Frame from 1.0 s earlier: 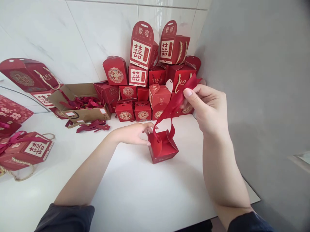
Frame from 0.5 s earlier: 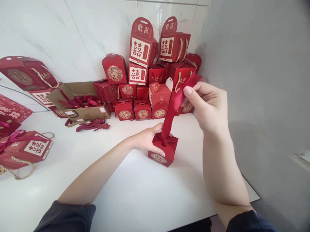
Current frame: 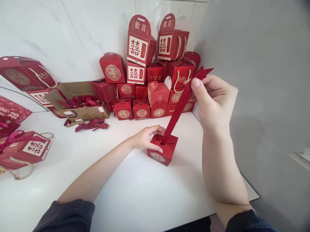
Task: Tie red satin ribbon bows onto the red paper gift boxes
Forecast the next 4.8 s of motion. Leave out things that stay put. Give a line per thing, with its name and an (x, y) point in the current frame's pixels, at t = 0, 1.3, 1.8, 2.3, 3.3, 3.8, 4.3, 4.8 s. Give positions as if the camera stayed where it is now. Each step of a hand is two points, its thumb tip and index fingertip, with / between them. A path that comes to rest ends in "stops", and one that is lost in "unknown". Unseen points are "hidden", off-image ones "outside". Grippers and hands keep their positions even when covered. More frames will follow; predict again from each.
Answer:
small red paper gift box: (162, 150) (158, 148) (159, 150) (158, 151) (159, 151) (158, 146) (157, 148) (159, 160)
red satin ribbon: (180, 108) (172, 109) (159, 133) (158, 133) (163, 134) (157, 154) (143, 160) (150, 151)
left hand: (162, 153)/(165, 138) (160, 144)/(163, 142) (161, 147)/(165, 144) (161, 147)/(164, 144) (162, 147)/(166, 144) (163, 139)/(165, 142) (163, 145)/(157, 147) (161, 153)/(149, 155)
right hand: (195, 79)/(190, 91) (187, 87)/(184, 98) (165, 119)/(165, 128) (160, 134)/(157, 133) (171, 124)/(168, 126) (151, 164)/(151, 167) (150, 164)/(144, 150) (167, 134)/(157, 137)

